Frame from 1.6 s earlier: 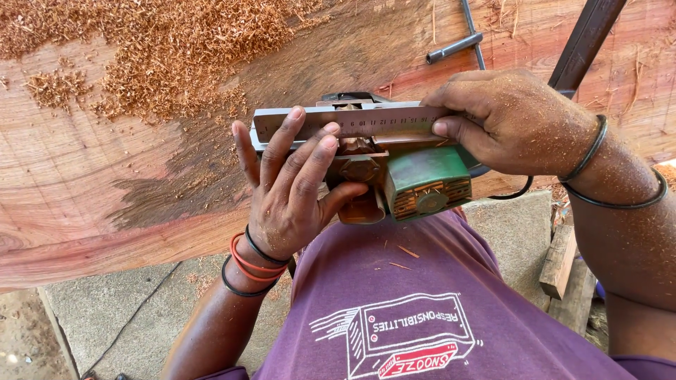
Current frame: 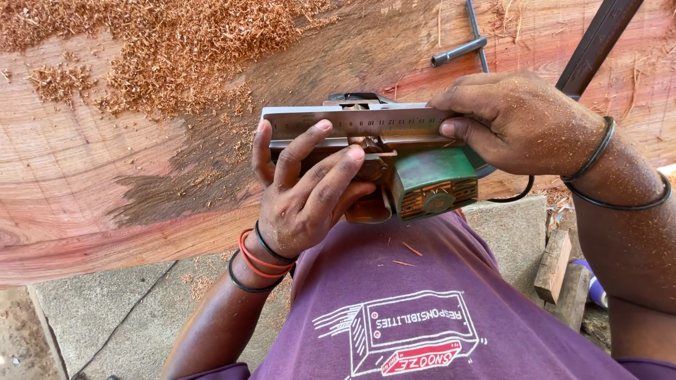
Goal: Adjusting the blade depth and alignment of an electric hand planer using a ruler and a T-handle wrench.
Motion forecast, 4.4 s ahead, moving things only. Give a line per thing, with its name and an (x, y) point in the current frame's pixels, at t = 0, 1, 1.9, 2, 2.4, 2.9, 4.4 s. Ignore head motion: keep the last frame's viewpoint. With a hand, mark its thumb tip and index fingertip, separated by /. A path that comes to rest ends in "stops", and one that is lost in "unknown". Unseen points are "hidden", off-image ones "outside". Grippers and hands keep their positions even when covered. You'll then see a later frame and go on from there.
green electric hand planer: (389, 158) (392, 159) (403, 150) (404, 152) (413, 159) stops
steel try square ruler with black handle: (406, 122) (410, 124) outside stops
metal T-handle wrench: (471, 45) (471, 45) (470, 62) (470, 65) (395, 86) (389, 99) (395, 110)
left hand: (366, 185)/(359, 153) (368, 187)/(360, 154) (369, 197)/(379, 161) (373, 201)/(382, 169) (383, 206)/(393, 179) (383, 203)/(394, 180) (377, 205)/(390, 180)
right hand: (448, 131)/(437, 110) (450, 131)/(436, 111) (469, 51)/(493, 46) (477, 48)/(496, 44) (419, 91)/(417, 74) (402, 111)/(404, 110) (410, 121)/(400, 110)

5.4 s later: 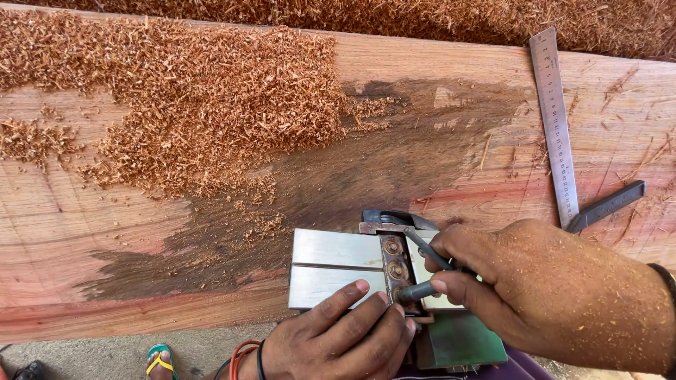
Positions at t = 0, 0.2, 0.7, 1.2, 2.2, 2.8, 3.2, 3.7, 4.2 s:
green electric hand planer: (425, 291) (423, 290) (424, 292) (423, 292) (416, 288) (418, 285) stops
metal T-handle wrench: (433, 283) (432, 279) (437, 285) (433, 287) (476, 167) stops
left hand: (384, 329)/(407, 324) (387, 335)/(408, 325) (384, 339)/(403, 326) (384, 343)/(403, 326) (370, 350)/(400, 320) (389, 322)/(398, 199) (390, 318)/(396, 201) (390, 313)/(403, 201) (383, 311)/(394, 203)
right hand: (445, 290)/(446, 266) (442, 285)/(448, 265) (449, 307)/(449, 271) (455, 311)/(447, 269) (435, 281)/(437, 226) (405, 319)/(397, 264) stops

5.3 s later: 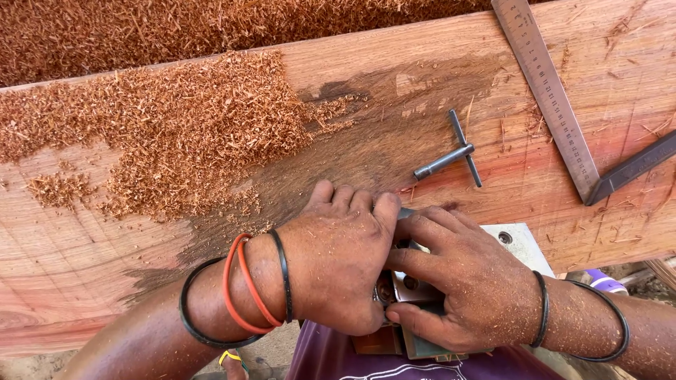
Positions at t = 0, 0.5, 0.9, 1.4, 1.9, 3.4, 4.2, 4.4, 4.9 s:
left hand: (370, 315)/(372, 220) (376, 316)/(374, 218) (371, 311)/(374, 216) (368, 306)/(375, 215) (362, 339)/(367, 263) (349, 334)/(372, 305) stops
right hand: (397, 320)/(388, 265) (398, 318)/(384, 260) (400, 316)/(386, 263) (401, 313)/(384, 268) (396, 314)/(376, 266) (379, 255)/(383, 236) (381, 254)/(385, 236) (380, 252)/(387, 236) (377, 249)/(388, 234)

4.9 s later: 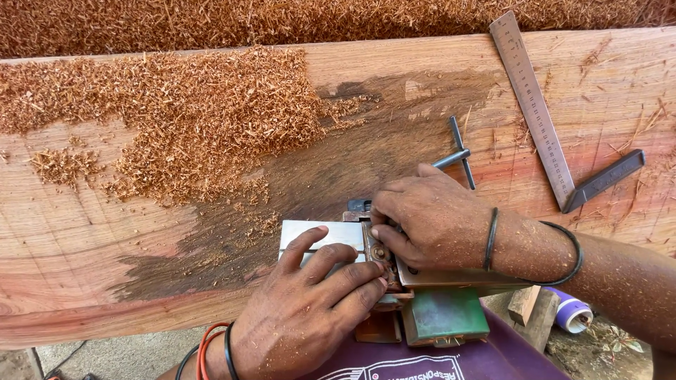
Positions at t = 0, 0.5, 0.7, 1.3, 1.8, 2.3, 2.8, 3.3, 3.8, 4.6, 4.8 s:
steel try square ruler with black handle: (543, 131) (543, 131) (543, 131) (543, 131) (543, 131) (543, 131) (543, 131) (543, 131) (543, 131) (556, 118) (600, 118)
left hand: (358, 313)/(379, 284) (357, 312)/(374, 285) (356, 315)/(373, 286) (353, 314)/(368, 288) (354, 316)/(370, 289) (353, 315)/(373, 284) (353, 315)/(373, 287) (353, 316)/(373, 286) (353, 309)/(377, 282) (362, 310)/(378, 270) (367, 298)/(378, 276)
right hand: (378, 238)/(387, 225) (397, 287)/(391, 265) (395, 287)/(392, 265) (394, 283)/(388, 262) (393, 281)/(393, 263) (394, 274)/(389, 254) (385, 235)/(381, 219) (377, 236)/(383, 220) (450, 156)/(472, 136) (540, 130)/(563, 116) (565, 124)/(572, 113)

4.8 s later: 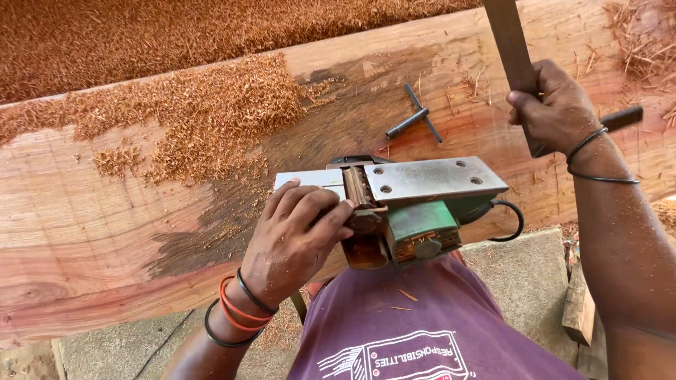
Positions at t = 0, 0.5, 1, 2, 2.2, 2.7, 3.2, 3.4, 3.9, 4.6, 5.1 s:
steel try square ruler with black handle: (522, 76) (421, 116) (404, 142) (376, 154) (374, 153) (377, 152) (380, 153) (378, 153) (376, 153) (373, 154) (369, 154)
left hand: (347, 233)/(350, 206) (334, 228)/(353, 194) (332, 226)/(356, 195) stops
right hand: (509, 96)/(514, 88) (436, 127)/(430, 107) (422, 143)/(412, 120) (407, 152)/(390, 134) (407, 151)/(390, 133) (406, 150)/(391, 133) stops

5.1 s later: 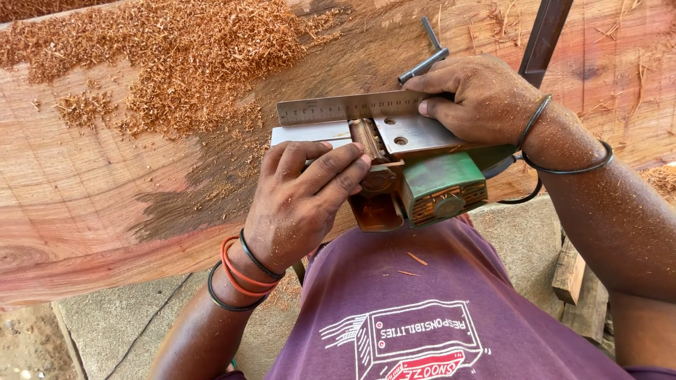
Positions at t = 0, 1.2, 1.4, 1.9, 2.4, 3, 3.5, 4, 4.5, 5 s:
steel try square ruler with black handle: (399, 102) (401, 103) (402, 103) (400, 103) (401, 103) (401, 102) (404, 106) (406, 130) stops
right hand: (425, 108)/(410, 87) (426, 108)/(409, 90) (426, 108)/(410, 90) (424, 107)/(409, 87) (424, 107)/(409, 88) (425, 108)/(410, 88) (436, 117)/(416, 94) (442, 135)/(421, 112) stops

